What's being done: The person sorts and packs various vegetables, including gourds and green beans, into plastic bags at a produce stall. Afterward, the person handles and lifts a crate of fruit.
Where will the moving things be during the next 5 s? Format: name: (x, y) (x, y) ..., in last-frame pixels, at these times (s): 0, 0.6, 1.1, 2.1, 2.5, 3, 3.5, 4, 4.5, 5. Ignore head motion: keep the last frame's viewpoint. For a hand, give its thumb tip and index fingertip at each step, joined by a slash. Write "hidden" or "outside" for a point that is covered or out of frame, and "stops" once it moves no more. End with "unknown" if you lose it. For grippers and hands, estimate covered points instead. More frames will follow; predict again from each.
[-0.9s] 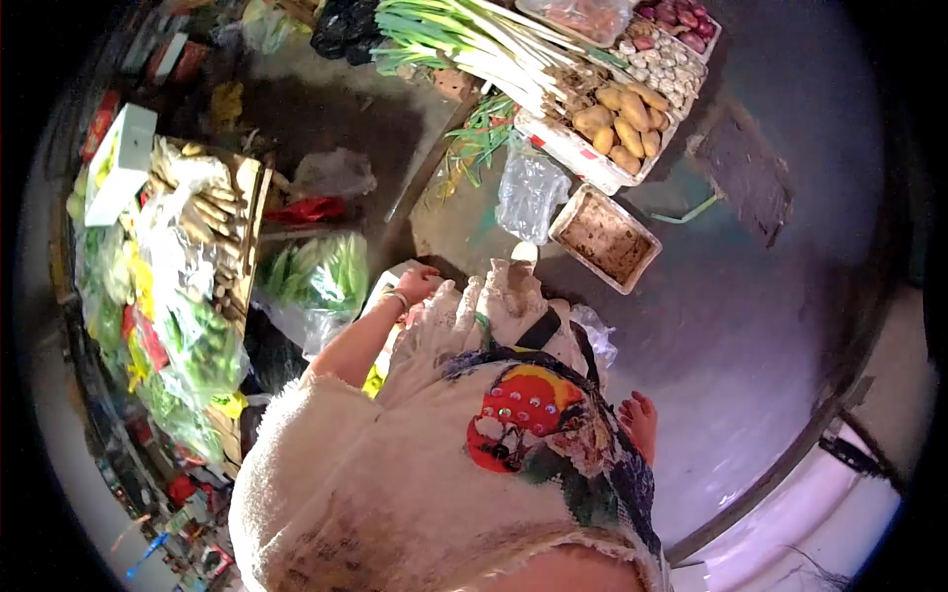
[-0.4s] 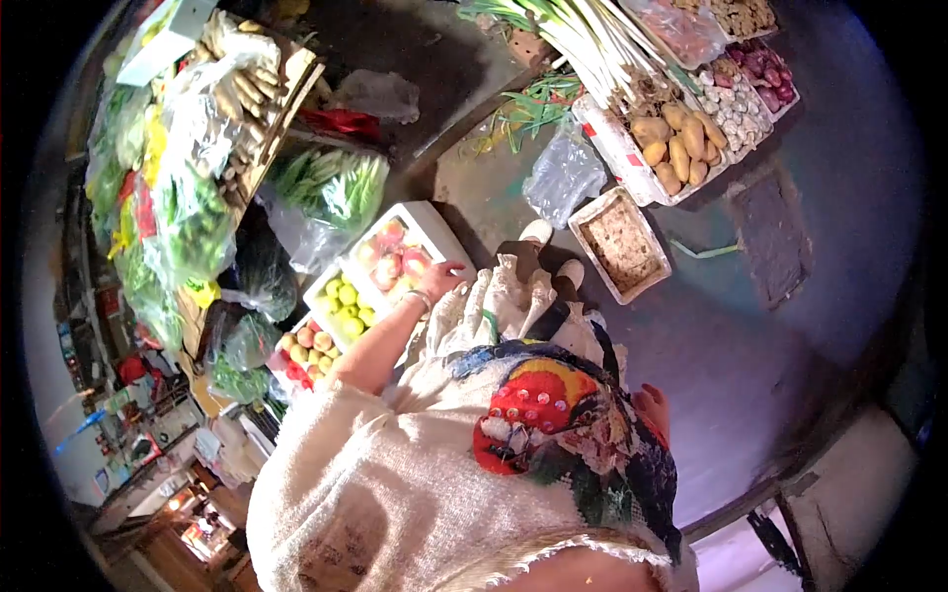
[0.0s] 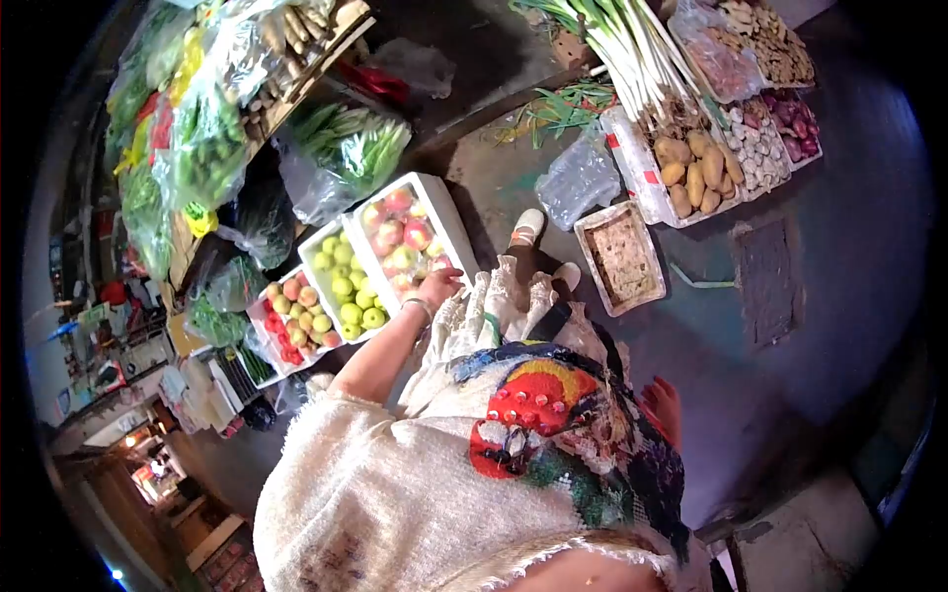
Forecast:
left hand: (462, 286)/(462, 276) (468, 288)/(467, 283) (471, 285)/(468, 276) (471, 285)/(468, 278) (467, 286)/(467, 274) (458, 273)/(466, 264) (465, 273)/(468, 263) (453, 285)/(456, 275) (424, 265)/(426, 257) (391, 247)/(393, 241)
right hand: (656, 383)/(653, 378) (663, 376)/(660, 372) (654, 376)/(651, 370) (651, 376)/(648, 370) (649, 375)/(647, 369) (639, 379)/(637, 374) (633, 383)/(630, 377) (636, 368)/(633, 363) (617, 323)/(616, 322) (594, 256)/(595, 255)

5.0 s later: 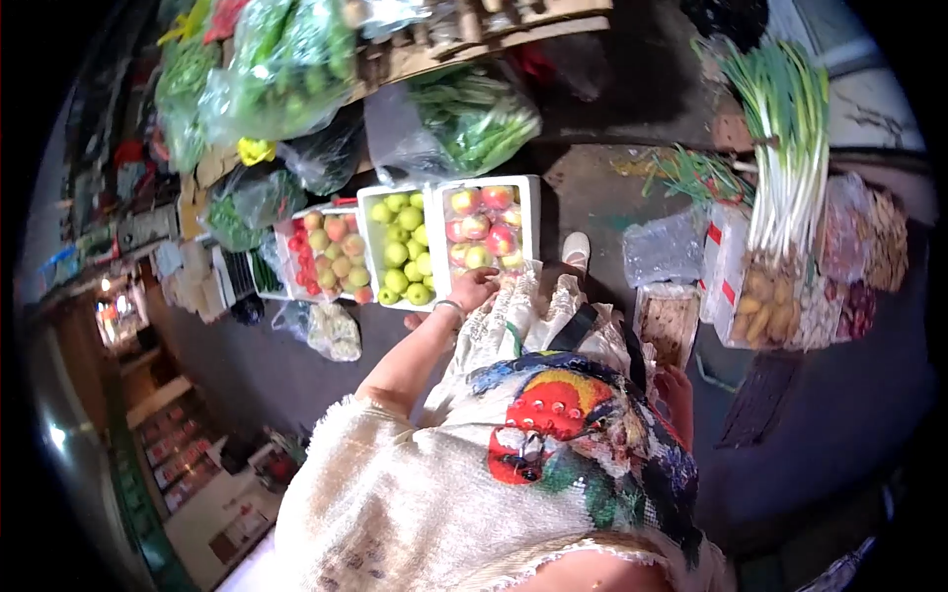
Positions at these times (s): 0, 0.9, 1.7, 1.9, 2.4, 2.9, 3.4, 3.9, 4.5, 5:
left hand: (496, 285)/(496, 273) (511, 317)/(508, 305) (533, 397)/(527, 388) (526, 424)/(524, 417) (530, 434)/(524, 426) (535, 444)/(534, 437) (469, 472)/(469, 466) (463, 470)/(465, 464) (375, 432)/(374, 425) (309, 364)/(312, 359)
right hand: (665, 371)/(664, 365) (726, 305)/(721, 297) (676, 241)/(673, 240) (633, 260)/(630, 257) (590, 252)/(589, 251) (526, 267)/(527, 266) (459, 349)/(464, 342) (425, 364)/(431, 356) (397, 323)/(401, 321) (372, 313)/(377, 309)

